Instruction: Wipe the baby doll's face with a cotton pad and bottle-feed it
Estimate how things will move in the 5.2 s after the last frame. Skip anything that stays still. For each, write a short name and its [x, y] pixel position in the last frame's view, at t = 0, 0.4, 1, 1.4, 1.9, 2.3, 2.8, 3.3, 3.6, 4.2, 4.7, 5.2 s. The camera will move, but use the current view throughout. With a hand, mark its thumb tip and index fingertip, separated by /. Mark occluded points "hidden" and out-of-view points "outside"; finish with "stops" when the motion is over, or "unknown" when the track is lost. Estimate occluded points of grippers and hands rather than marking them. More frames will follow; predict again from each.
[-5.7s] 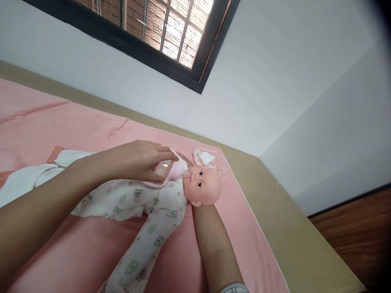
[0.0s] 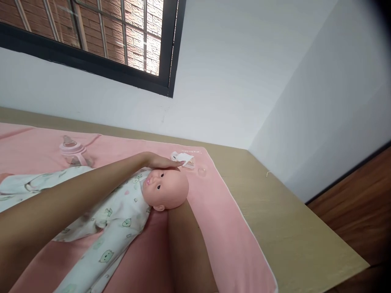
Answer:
baby doll in white printed pajamas: [103, 208] [103, 209] [110, 208] [110, 202] stops
white cotton pad: [185, 157] [185, 157] [185, 157] [180, 157] [154, 171] [121, 188] [101, 171] [115, 181] [136, 188] [143, 189] [141, 184] [145, 180]
left hand: [188, 166]/[181, 184] [187, 165]/[183, 182] [188, 171]/[181, 179] [176, 161]/[177, 157] [156, 163]/[167, 156] [132, 191]/[135, 190] [127, 172]/[130, 172] [137, 178]/[130, 182] [148, 185]/[138, 188] [152, 187]/[153, 188] [151, 182]/[152, 184] [152, 179]/[158, 181]
right hand: [159, 181]/[167, 187] [169, 161]/[167, 164] [186, 160]/[184, 164] [185, 156]/[180, 161] [164, 164]/[171, 163] [141, 186]/[140, 171] [130, 166]/[133, 133] [172, 166]/[168, 149] [180, 166]/[178, 156] [179, 164]/[176, 157] stops

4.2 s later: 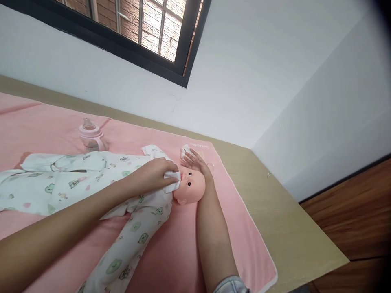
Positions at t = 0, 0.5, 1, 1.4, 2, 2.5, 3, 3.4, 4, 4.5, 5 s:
white cotton pad: [173, 180] [171, 175] [174, 171] [176, 169] [178, 172] [179, 171] [173, 173] [175, 176] [174, 173] [176, 167] [177, 165]
left hand: [174, 178]/[174, 179] [173, 173]/[173, 175] [174, 170]/[178, 172] [173, 167]/[179, 170] [172, 170]/[181, 174] [172, 169]/[181, 172] [170, 171]/[175, 174] [175, 179]/[174, 182] [175, 176]/[175, 176] [173, 170]/[177, 172] [168, 167]/[179, 170]

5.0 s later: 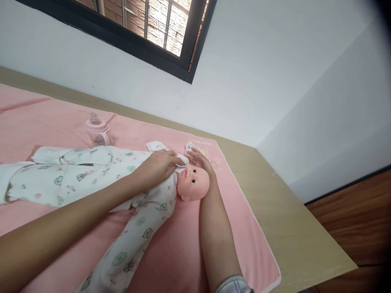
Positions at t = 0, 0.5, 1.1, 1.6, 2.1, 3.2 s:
white cotton pad: [182, 162] [184, 166] [184, 165] [174, 153] [157, 147] [199, 143]
left hand: [173, 163]/[183, 166] [173, 167]/[187, 173] [175, 167]/[187, 172] [169, 157]/[178, 159] [153, 142]/[158, 145] [80, 107]/[67, 95]
right hand: [197, 152]/[193, 149] [197, 152]/[193, 149] [196, 152]/[192, 148] [201, 151]/[197, 147] [172, 148]/[164, 155] [203, 147]/[204, 143]

